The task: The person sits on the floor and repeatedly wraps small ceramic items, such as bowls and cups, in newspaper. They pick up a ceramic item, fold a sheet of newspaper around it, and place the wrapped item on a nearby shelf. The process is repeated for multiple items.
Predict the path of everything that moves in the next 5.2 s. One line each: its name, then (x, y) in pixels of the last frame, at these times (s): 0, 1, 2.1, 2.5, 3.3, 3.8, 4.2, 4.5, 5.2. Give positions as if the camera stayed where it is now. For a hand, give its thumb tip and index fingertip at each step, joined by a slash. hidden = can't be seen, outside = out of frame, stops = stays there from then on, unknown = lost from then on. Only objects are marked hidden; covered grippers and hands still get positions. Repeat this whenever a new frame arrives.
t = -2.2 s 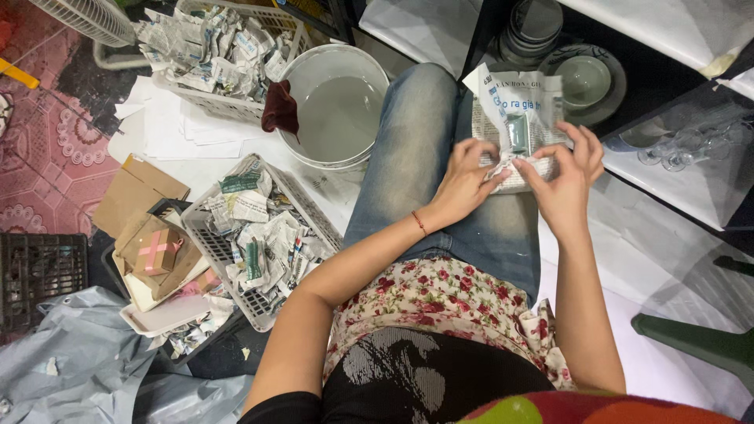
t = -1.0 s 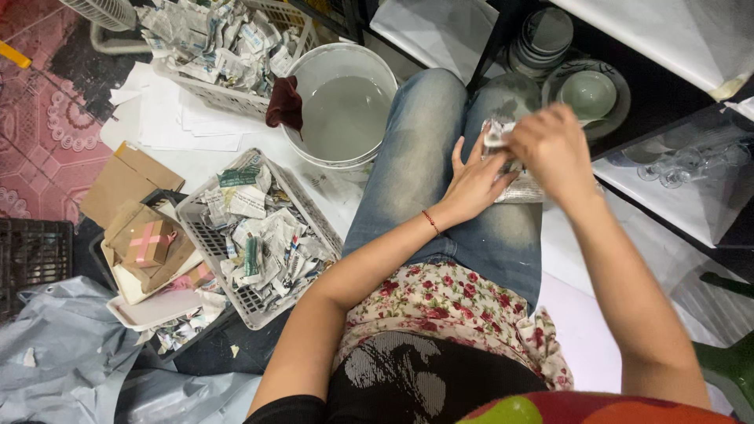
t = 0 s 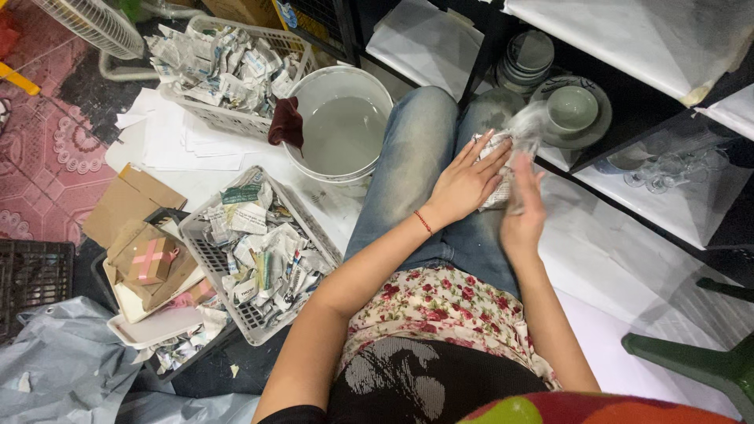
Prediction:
printed newspaper sheet: (507, 159) (498, 169) (506, 157) (502, 163) (494, 170) (493, 154) (421, 93) (376, 55) outside
left hand: (498, 180)/(508, 152) (498, 184)/(517, 170) (491, 208)/(500, 186) (492, 202)/(496, 186) (479, 177)/(499, 154) (478, 168)/(495, 148) (417, 112)/(423, 98) (374, 68)/(376, 60) (374, 31)/(377, 9)
right hand: (513, 189)/(515, 164) (508, 215)/(510, 195) (495, 210)/(502, 175) (496, 209)/(501, 185) (487, 213)/(500, 188) (486, 203)/(489, 181) (459, 130)/(451, 103) (399, 95)/(394, 74) (426, 43)/(413, 33)

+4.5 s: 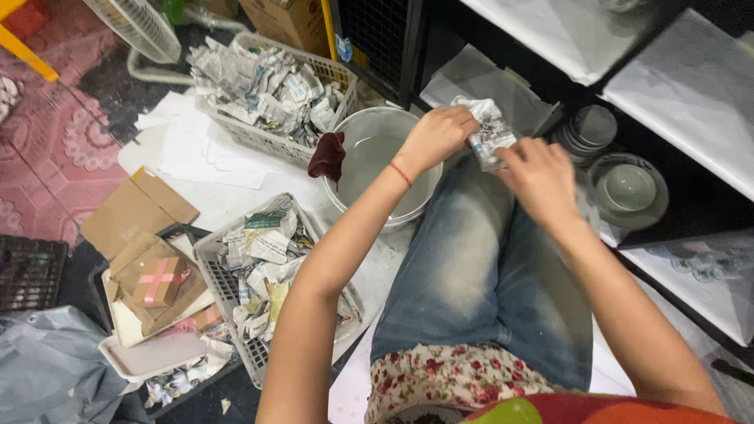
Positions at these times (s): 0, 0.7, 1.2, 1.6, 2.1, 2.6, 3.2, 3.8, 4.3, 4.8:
printed newspaper sheet: (487, 132) (517, 80) (561, 36) (570, 24) (569, 9) (591, 17) (591, 17) hidden hidden hidden
newspaper sheet with red and blue print: (304, 295) (304, 295) (304, 295) (304, 295) (304, 295) (304, 295) (304, 295) (304, 295) (304, 295) (317, 286)
left hand: (467, 137)/(472, 130) (490, 108)/(505, 90) (530, 71)/(546, 52) (545, 60)/(560, 42) (548, 51)/(558, 43) (554, 121)/(570, 105) (643, 250)/(650, 239) (555, 264)/(545, 260) (349, 320)/(325, 296) (325, 297)/(318, 300)
right hand: (499, 173)/(501, 153) (550, 134)/(542, 123) (563, 96)/(569, 81) (575, 77)/(574, 62) (590, 34)/(612, 1) (560, 155)/(562, 123) (653, 254)/(656, 242) (562, 271)/(555, 264) (373, 311)/(367, 305) (368, 307)/(363, 304)

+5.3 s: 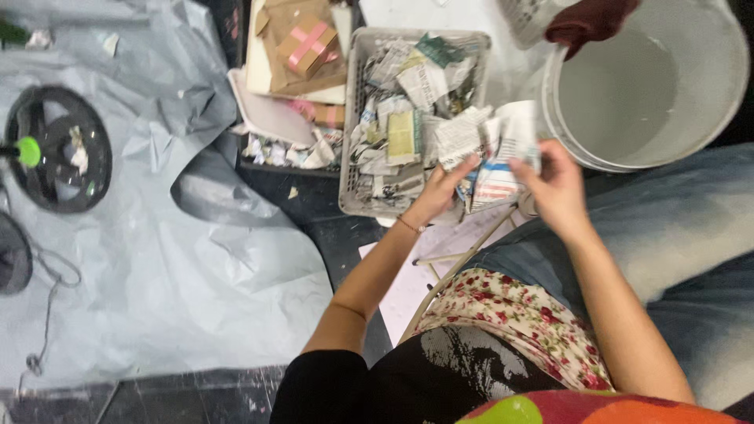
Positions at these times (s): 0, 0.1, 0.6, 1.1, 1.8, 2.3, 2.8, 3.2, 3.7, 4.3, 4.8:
newspaper sheet with red and blue print: (489, 153) (531, 162) (710, 275) outside outside outside outside outside outside outside outside
left hand: (475, 162)/(485, 149) (478, 151)/(497, 141) (617, 194)/(632, 190) outside outside outside outside outside outside outside/(747, 281) outside
right hand: (516, 167)/(528, 152) (564, 178)/(577, 161) (722, 342)/(738, 333) (728, 376)/outside outside outside outside outside outside outside outside

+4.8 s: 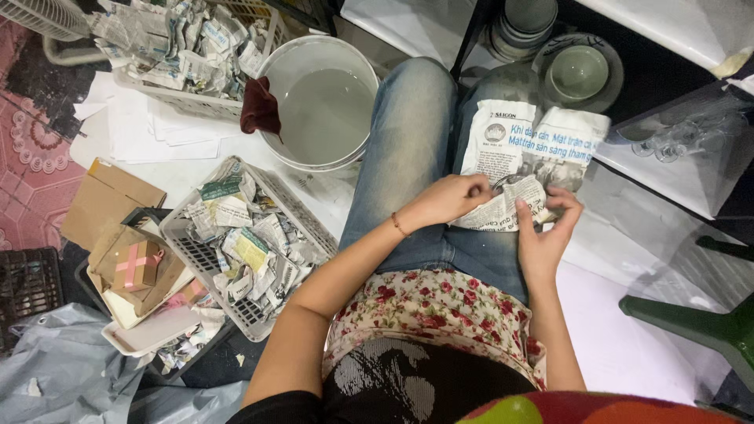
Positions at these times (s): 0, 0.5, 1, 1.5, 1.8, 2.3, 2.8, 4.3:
newspaper sheet with red and blue print: (527, 163) (519, 165) (524, 161) (513, 147) (508, 153) (523, 203) (512, 202) outside
left hand: (490, 196)/(479, 193) (478, 214)/(466, 176) (513, 250)/(530, 215) (505, 237)/(521, 213) (478, 172)/(470, 149) (505, 209)/(514, 198) (491, 220)/(510, 203) outside
right hand: (520, 203)/(549, 200) (514, 202)/(521, 199) (559, 202)/(585, 185) (536, 214)/(538, 203) (508, 228)/(520, 202) (514, 224)/(524, 213) (518, 226)/(520, 213) outside

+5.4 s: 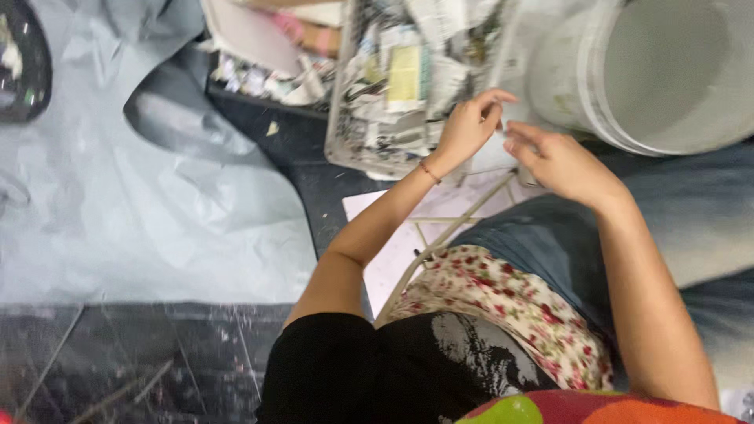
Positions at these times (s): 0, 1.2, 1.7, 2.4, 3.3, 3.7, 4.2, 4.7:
torn newspaper sheet with blue headline: (474, 77) (509, 85) outside outside outside outside outside outside
left hand: (500, 108)/(509, 95) (458, 96)/(462, 99) (689, 255)/(710, 180) outside outside outside outside (734, 342)/(727, 360)
right hand: (511, 149)/(511, 131) (496, 130)/(541, 89) (727, 260)/(724, 261) (747, 357)/outside outside outside outside outside

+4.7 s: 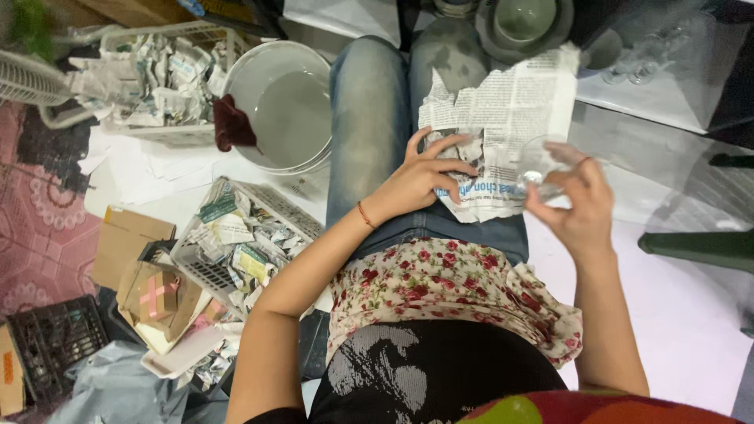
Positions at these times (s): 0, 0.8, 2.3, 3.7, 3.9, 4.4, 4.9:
torn newspaper sheet with blue headline: (501, 132) (453, 141) (461, 122) (460, 114) (455, 107) (472, 122) (488, 194)
clear stemmed glass: (542, 167) (463, 185) hidden hidden hidden hidden hidden
left hand: (441, 191)/(449, 203) (425, 210)/(443, 194) (469, 171)/(495, 148) (464, 166)/(457, 126) (469, 151)/(450, 132) (493, 192)/(488, 148) (457, 219)/(457, 195)
right hand: (532, 183)/(550, 177) (465, 191)/(460, 156) (488, 185)/(507, 165) (477, 166)/(500, 141) (479, 167)/(499, 145) (462, 200)/(504, 154) (478, 188)/(489, 166)

